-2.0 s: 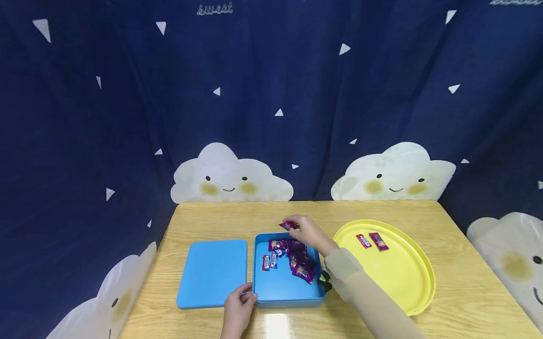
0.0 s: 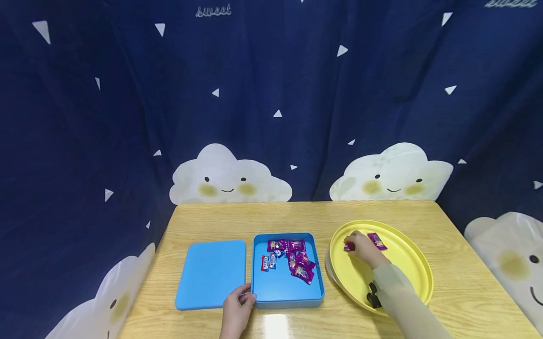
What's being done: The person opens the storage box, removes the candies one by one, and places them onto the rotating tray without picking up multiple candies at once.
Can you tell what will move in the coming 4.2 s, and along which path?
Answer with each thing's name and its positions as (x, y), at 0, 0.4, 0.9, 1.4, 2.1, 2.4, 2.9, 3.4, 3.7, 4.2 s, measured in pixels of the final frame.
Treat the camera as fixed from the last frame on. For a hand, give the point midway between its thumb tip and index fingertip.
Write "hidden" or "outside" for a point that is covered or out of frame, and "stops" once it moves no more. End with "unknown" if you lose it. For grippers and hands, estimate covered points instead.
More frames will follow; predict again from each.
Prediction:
right hand: (348, 248) (344, 237) (316, 219) (283, 233) (266, 258) (264, 260) (262, 264) stops

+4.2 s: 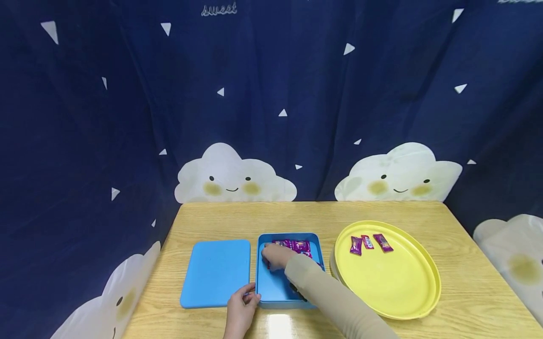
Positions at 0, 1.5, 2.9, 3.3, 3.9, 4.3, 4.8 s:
small red and white candy: hidden (377, 235) (396, 251) stops
right hand: (268, 265) (378, 238) (398, 252) (384, 232) (328, 223) (301, 228) (280, 237)

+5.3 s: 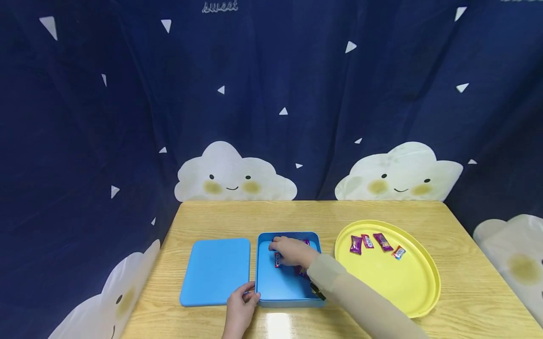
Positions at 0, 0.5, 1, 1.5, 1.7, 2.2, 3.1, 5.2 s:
small blue and white candy: (277, 260) (277, 260) (277, 264) hidden hidden hidden (313, 227) hidden
right hand: (275, 255) (275, 259) (274, 262) (277, 262) (277, 263) (277, 260) (311, 228) (409, 267)

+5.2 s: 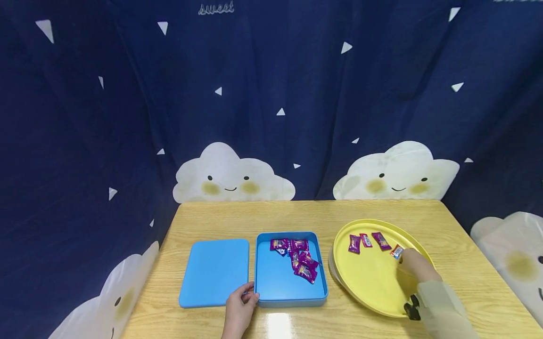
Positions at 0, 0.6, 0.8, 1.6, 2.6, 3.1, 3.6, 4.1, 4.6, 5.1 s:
purple wrapped candy: (305, 272) (305, 272) (305, 272) (305, 272) hidden hidden hidden hidden (300, 258) (321, 241)
right hand: (407, 266) (378, 236) (354, 228) (300, 243) (297, 265) (295, 265) (297, 269) (300, 270) (299, 257) (323, 238)

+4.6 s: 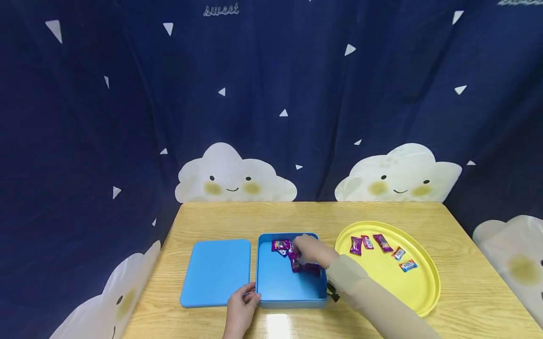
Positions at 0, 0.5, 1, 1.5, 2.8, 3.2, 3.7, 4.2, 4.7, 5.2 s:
purple wrapped candy: (301, 259) (323, 242) (345, 256) (350, 270) stops
right hand: (301, 258) (324, 239) (347, 253) (350, 266) (344, 253) (325, 226) (300, 232) (290, 250) (291, 259) (290, 259)

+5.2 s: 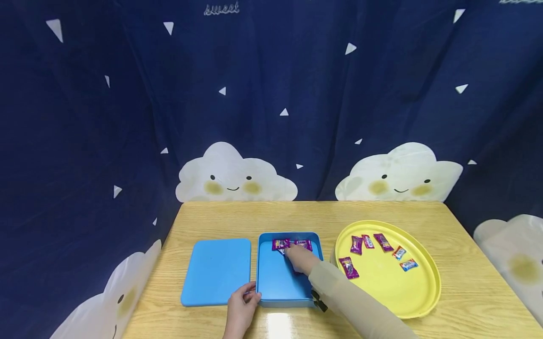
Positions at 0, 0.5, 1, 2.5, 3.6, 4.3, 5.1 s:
purple wrapped candy: hidden hidden (295, 256) (376, 260) stops
right hand: (290, 258) (293, 264) (297, 254) (384, 258) (357, 227) (287, 235) (274, 248)

